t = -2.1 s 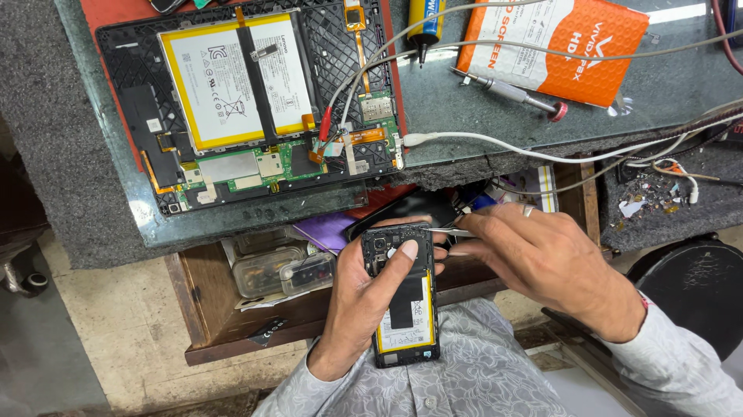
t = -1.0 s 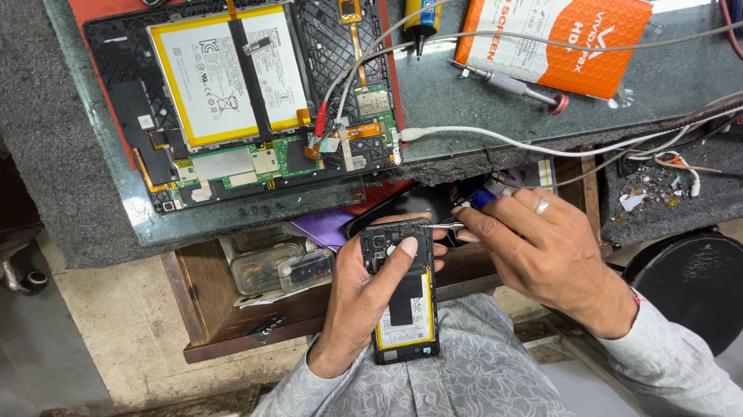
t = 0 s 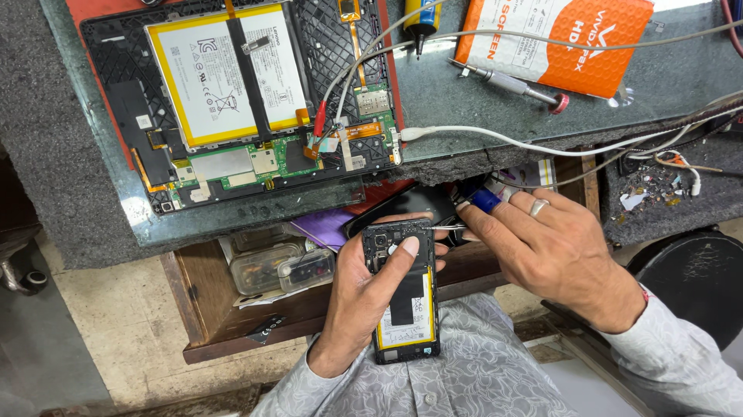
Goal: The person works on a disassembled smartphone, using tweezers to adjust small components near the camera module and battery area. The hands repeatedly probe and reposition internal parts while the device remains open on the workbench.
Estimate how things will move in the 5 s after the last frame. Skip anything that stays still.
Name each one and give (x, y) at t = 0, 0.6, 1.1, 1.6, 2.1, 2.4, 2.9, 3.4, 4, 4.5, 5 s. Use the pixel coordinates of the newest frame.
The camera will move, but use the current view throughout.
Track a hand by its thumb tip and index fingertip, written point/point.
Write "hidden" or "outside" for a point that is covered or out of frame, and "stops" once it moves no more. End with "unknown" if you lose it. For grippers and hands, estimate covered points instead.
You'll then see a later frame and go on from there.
black smartphone with exposed battery: (402, 291) (402, 290) (401, 292) (402, 291) (403, 291) (401, 290) (403, 295) (406, 299) stops
metal tweezers: (468, 228) (466, 219) (467, 228) (468, 232) (472, 245) (483, 257) (545, 196) (599, 191) (653, 213) (679, 236) (550, 261)
left hand: (411, 240)/(426, 219) (411, 240)/(427, 217) (410, 240)/(426, 219) (412, 240)/(427, 220) (412, 238)/(428, 219) (410, 238)/(424, 219) (412, 242)/(424, 222) (417, 247)/(430, 227) (428, 252)/(438, 234) (427, 252)/(438, 232) (420, 260)/(427, 226)
right hand: (477, 232)/(463, 199) (494, 231)/(463, 202) (492, 241)/(464, 214) (482, 246)/(460, 216) (484, 252)/(463, 231) (500, 258)/(483, 242) (562, 198)/(548, 184) (612, 196)/(598, 182) (663, 212)/(647, 206) (663, 216)/(662, 199) (539, 272)/(532, 230)

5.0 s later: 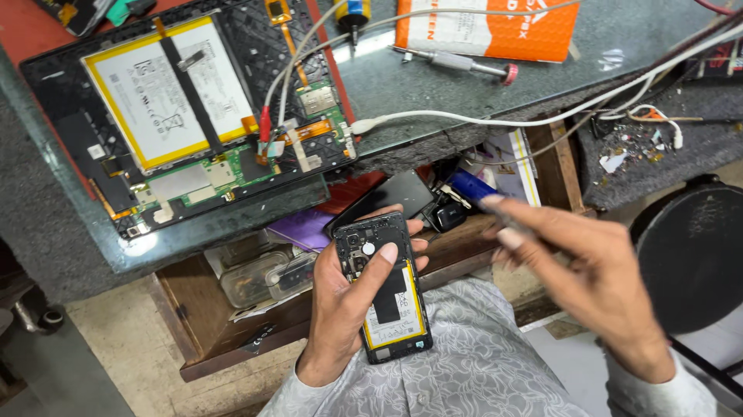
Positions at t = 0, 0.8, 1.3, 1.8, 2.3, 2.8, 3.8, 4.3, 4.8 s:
black smartphone with exposed battery: (384, 287) (357, 267) (360, 267) (360, 267) (359, 269) (365, 268) stops
metal tweezers: (519, 227) (416, 243) (415, 245) (415, 245) (421, 241) (418, 215) (421, 216) (424, 220) (428, 219)
left hand: (388, 244)/(395, 209) (350, 228)/(351, 191) (354, 231)/(351, 192) (353, 230)/(360, 199) (355, 232)/(362, 204) (358, 229)/(363, 197) (364, 228)/(372, 200) (367, 229)/(372, 196) (367, 229)/(375, 202)
right hand: (510, 239)/(497, 198) (409, 254)/(404, 226) (405, 255)/(400, 230) (403, 253)/(403, 237) (413, 254)/(419, 225) (421, 223)/(423, 204) (438, 216)/(425, 203) (425, 230)/(424, 214) (431, 219)/(421, 208)

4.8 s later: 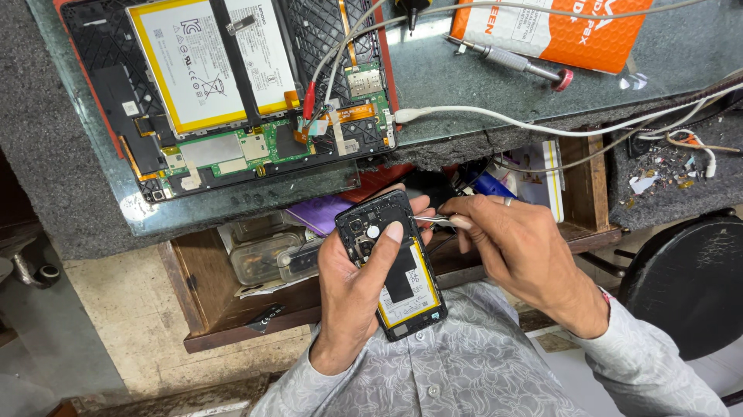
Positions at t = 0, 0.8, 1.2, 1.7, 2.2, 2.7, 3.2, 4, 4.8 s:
black smartphone with exposed battery: (391, 265) (391, 265) (391, 266) (393, 266) (394, 266) (395, 268) (399, 270) (409, 288) (396, 288)
metal tweezers: (455, 222) (455, 223) (455, 219) (458, 217) (456, 215) (470, 203) (629, 183) (682, 219) (466, 241)
left hand: (395, 225)/(405, 198) (394, 225)/(401, 193) (394, 225)/(401, 194) (400, 224)/(407, 193) (402, 224)/(409, 194) (402, 227)/(409, 196) (408, 229)/(413, 201) (421, 240)/(424, 204) (409, 233)/(406, 214)
right hand: (459, 222)/(449, 210) (472, 224)/(450, 204) (453, 235)/(451, 210) (458, 234)/(454, 207) (474, 223)/(446, 195) (481, 201)/(463, 184) (638, 185)/(620, 174) (659, 210)/(659, 201) (473, 259)/(465, 220)

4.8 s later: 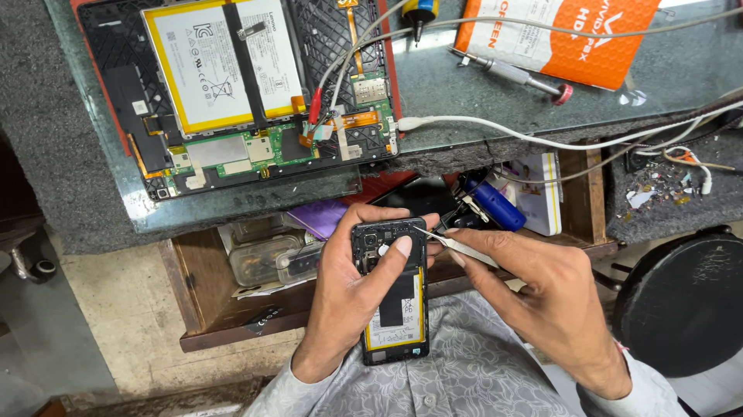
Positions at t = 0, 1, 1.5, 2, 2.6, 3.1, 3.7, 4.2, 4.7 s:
metal tweezers: (461, 248) (452, 247) (449, 242) (448, 230) stops
right hand: (468, 266)/(460, 228) (457, 263)/(448, 229) (446, 263)/(442, 224) (479, 243)/(457, 216) (467, 245)/(459, 219) (479, 233)/(454, 212) (472, 229)/(451, 208) (468, 232)/(449, 206) (453, 245)/(443, 215)

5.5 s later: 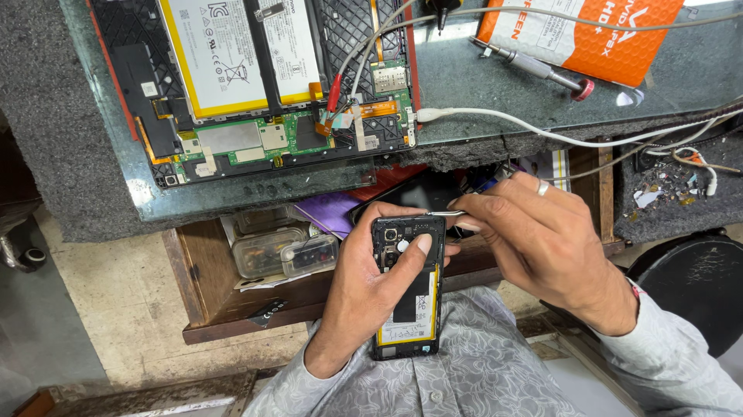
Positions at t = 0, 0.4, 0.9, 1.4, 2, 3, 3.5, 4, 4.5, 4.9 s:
metal tweezers: (464, 214) (484, 204) (567, 184) (482, 195) (707, 211) (491, 231) (463, 232) (458, 236) (452, 236) (452, 229)
left hand: (426, 238)/(422, 222) (426, 239)/(421, 222) (424, 241)/(420, 224) (424, 239)/(422, 223) (436, 242)/(433, 223) (421, 248)/(421, 224) stops
right hand: (478, 224)/(465, 202) (487, 207)/(491, 193) (574, 176)/(568, 171) (489, 199)/(474, 179) (711, 214)/(708, 203) (494, 248)/(480, 211) (469, 245)/(456, 217) (462, 251)/(449, 217) (456, 246)/(441, 218) (460, 242)/(448, 216)

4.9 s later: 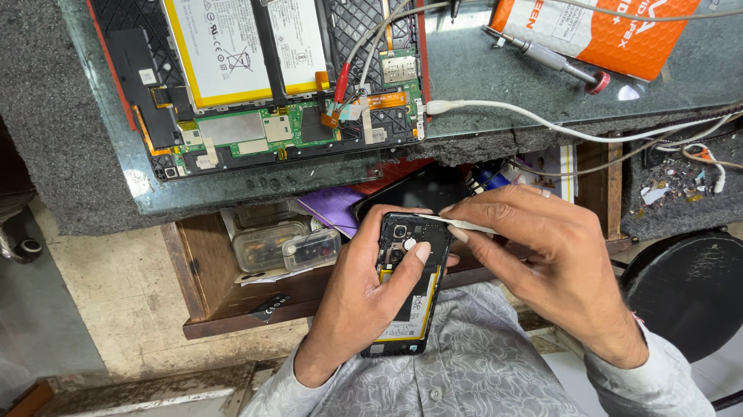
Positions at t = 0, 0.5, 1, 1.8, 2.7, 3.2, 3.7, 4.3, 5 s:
black smartphone with exposed battery: (405, 285) (405, 285) (406, 286) (407, 289) (404, 288) (404, 286) (409, 285) (421, 290) (424, 286)
metal tweezers: (463, 225) (472, 214) (461, 226) (450, 226) (444, 224) (444, 221) (443, 218) (494, 269) (473, 292)
left hand: (426, 248)/(424, 220) (427, 246)/(424, 222) (428, 248)/(427, 217) (429, 252)/(428, 222) (424, 251)/(425, 227) (427, 247)/(427, 225) (430, 248)/(425, 223) (443, 255)/(435, 222) (444, 260)/(438, 220)
right hand: (471, 239)/(459, 212) (477, 230)/(464, 201) (480, 242)/(467, 213) (472, 255)/(459, 215) (468, 245)/(455, 218) (468, 242)/(455, 218) (461, 240)/(451, 209) (462, 244)/(456, 215) (450, 251)/(452, 216)

